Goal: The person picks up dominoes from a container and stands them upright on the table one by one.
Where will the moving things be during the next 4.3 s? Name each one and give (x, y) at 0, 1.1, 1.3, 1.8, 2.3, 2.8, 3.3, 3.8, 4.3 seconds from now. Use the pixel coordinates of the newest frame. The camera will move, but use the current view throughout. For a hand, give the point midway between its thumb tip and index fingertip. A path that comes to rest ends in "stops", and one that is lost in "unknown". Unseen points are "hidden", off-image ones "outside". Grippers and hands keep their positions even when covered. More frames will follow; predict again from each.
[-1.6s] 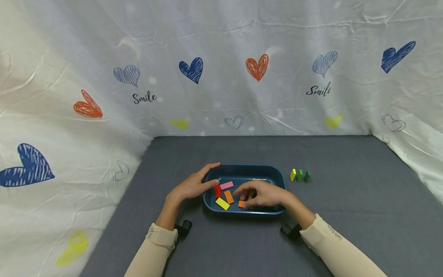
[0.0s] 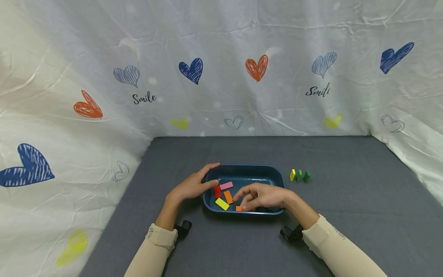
orange domino: (239, 209) (245, 210) (243, 210) (246, 210) (256, 195) (300, 166) (320, 168) (316, 175) (317, 176)
right hand: (237, 205) (241, 202) (241, 203) (244, 207) (254, 198) (297, 167) (315, 170) (312, 175) (311, 176)

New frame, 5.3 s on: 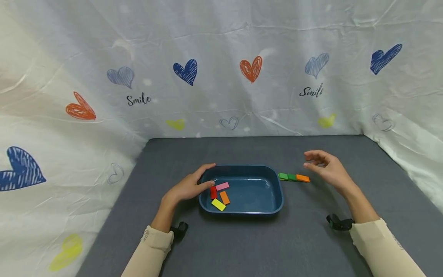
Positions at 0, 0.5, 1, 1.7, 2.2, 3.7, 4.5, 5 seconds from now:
yellow domino: (280, 178) (280, 178) (280, 178) (280, 178) (283, 176) (289, 179) stops
right hand: (303, 160) (297, 164) (286, 175) (286, 173) (275, 174) (286, 179) (287, 182) (290, 177)

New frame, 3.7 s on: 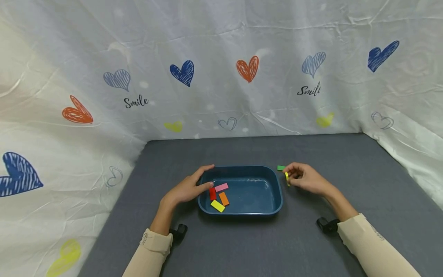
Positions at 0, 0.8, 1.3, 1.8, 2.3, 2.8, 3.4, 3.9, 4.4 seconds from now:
green domino: (281, 168) (281, 168) (281, 168) (281, 168) (281, 168) (283, 169) (290, 165) (297, 173) (295, 180)
right hand: (285, 179) (286, 182) (289, 177) (290, 167) (282, 166) (279, 168) (288, 166) (295, 176) (294, 182)

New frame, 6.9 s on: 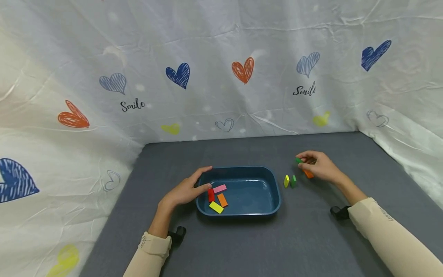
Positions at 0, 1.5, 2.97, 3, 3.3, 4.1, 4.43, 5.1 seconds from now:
dark green domino: (300, 162) (300, 181) stops
right hand: (296, 162) (302, 179) (304, 172) (304, 172) (306, 178) (306, 184) (306, 183) (276, 165)

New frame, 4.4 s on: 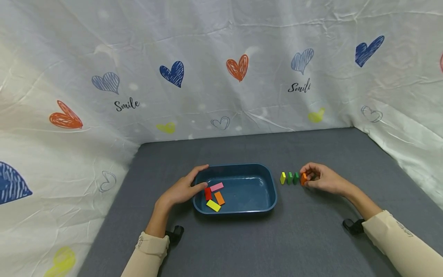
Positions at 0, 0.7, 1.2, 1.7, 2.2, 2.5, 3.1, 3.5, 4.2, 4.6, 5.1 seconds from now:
yellow domino: (213, 205) (213, 205) (213, 205) (213, 205) (211, 206) (212, 210) (213, 211) (218, 209) (235, 197) (273, 176) (310, 170)
right hand: (302, 180) (271, 162) (226, 182) (210, 198) (207, 203) (206, 206) (209, 204) (215, 207) (233, 198) (271, 178) (306, 169)

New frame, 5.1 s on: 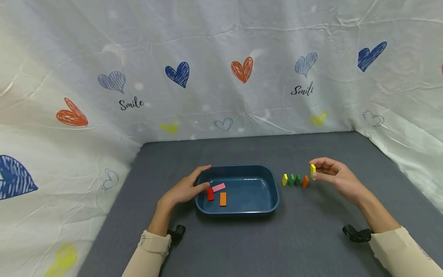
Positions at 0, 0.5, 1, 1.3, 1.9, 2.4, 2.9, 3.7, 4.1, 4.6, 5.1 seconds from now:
yellow domino: (313, 172) (316, 179) (312, 181) stops
orange domino: (223, 199) (223, 199) (223, 199) (223, 199) (223, 199) (223, 199) (223, 199) (222, 207) stops
right hand: (309, 171) (313, 178) (310, 181) (309, 179) (298, 162) (248, 175) (228, 187) (216, 200) (217, 206) (221, 204) (224, 206)

